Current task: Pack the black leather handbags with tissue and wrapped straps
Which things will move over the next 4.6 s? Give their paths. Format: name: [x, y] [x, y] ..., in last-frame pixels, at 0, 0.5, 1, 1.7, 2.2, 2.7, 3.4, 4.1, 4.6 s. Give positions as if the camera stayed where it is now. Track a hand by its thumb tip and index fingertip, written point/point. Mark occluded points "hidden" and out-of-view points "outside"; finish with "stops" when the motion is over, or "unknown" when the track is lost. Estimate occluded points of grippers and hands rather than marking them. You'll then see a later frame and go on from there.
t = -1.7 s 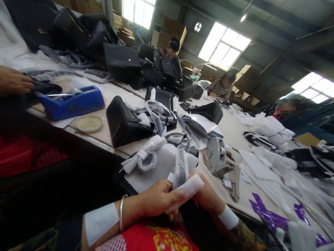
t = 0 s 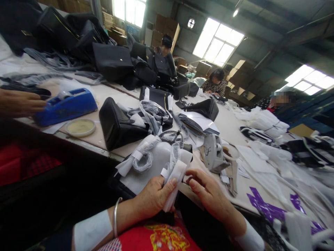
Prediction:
folded white foam strip: [174, 183] [177, 184] [174, 191] [176, 197] [176, 194] [175, 195] [170, 207] stops
coiled plastic-wrapped strap: [173, 162] [174, 162] [167, 177] [168, 178] [167, 180] [168, 182] [173, 167] [171, 169] [174, 171]
left hand: [178, 179]/[176, 196] [179, 180]/[177, 202] [178, 186]/[174, 199] [180, 188]/[174, 203] [180, 189]/[173, 201] [181, 191]/[176, 196] [181, 190]/[175, 201] [182, 190]/[177, 200] [180, 192]/[178, 198]
right hand: [187, 182]/[182, 176] [196, 195]/[185, 195] [166, 181]/[168, 183] [171, 179]/[165, 178] unknown

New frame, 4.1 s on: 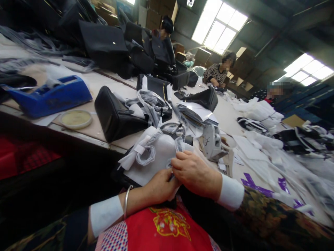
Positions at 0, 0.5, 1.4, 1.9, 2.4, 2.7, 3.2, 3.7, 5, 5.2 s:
folded white foam strip: [174, 191] [174, 192] [183, 178] [183, 176] [186, 176] [187, 175] [185, 173] [185, 175] [181, 178] [180, 178]
coiled plastic-wrapped strap: [173, 159] [176, 160] [179, 160] [180, 159] [181, 157] [181, 157] [178, 157] [178, 157] [175, 159] [176, 160]
small piece of clear tape: hidden hidden [240, 148] [232, 155] [225, 161] [197, 172] [179, 171] [183, 176] stops
left hand: [185, 178]/[179, 186] [182, 180]/[180, 185] [185, 175]/[181, 182] [188, 176]/[181, 177] [187, 175]/[182, 181] [186, 173]/[184, 181] [180, 175]/[181, 180] [181, 176]/[178, 181] stops
right hand: [173, 176]/[178, 178] [181, 184]/[175, 175] [245, 146]/[240, 146] unknown

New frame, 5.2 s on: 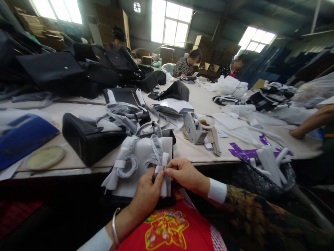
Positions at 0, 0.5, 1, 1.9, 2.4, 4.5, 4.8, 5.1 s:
black leather handbag with gold clasp and white padding: [140, 169] [140, 169] [140, 169] [145, 175] [149, 175] [168, 143] [166, 151] [163, 168]
folded white foam strip: [164, 173] [160, 172] [163, 172] [167, 172] [166, 164] hidden hidden hidden
left hand: [164, 171]/[164, 176] [160, 169]/[164, 170] [160, 177]/[159, 169] [119, 158]/[110, 148] [160, 163]/[156, 151] unknown
right hand: [166, 172]/[168, 176] [163, 170]/[168, 176] [167, 171]/[161, 172] [176, 170]/[166, 177] [179, 180]/[166, 185] [182, 148]/[184, 155] unknown

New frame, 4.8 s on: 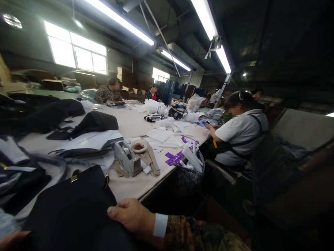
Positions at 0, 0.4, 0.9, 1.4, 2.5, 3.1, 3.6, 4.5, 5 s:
black leather handbag with gold clasp and white padding: [63, 249] outside outside outside outside [61, 245] stops

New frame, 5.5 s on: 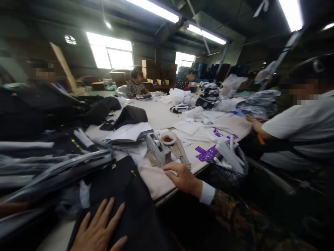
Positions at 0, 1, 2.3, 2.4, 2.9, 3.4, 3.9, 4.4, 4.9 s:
white tissue sheet: hidden hidden hidden hidden hidden [111, 142] [114, 141] [107, 175] [123, 207]
right hand: [166, 173]/[162, 173] [131, 142]/[131, 141] [130, 139]/[125, 139] [128, 138]/[124, 138] [117, 142]/[117, 140] [122, 139]/[122, 141] [130, 129]/[130, 132] [102, 213]/[104, 212] [36, 208]/[33, 207]

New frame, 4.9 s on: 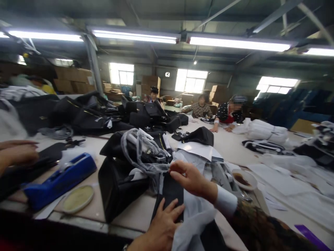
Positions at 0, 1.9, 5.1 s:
white tissue sheet: [194, 216] [197, 195] hidden
black handbag with gold zipper: [159, 141] [159, 141] [229, 141]
left hand: [182, 236]/[189, 225] [180, 215]/[181, 196] unknown
right hand: [171, 175]/[168, 173] [170, 133]/[169, 132] [219, 138]/[220, 135]

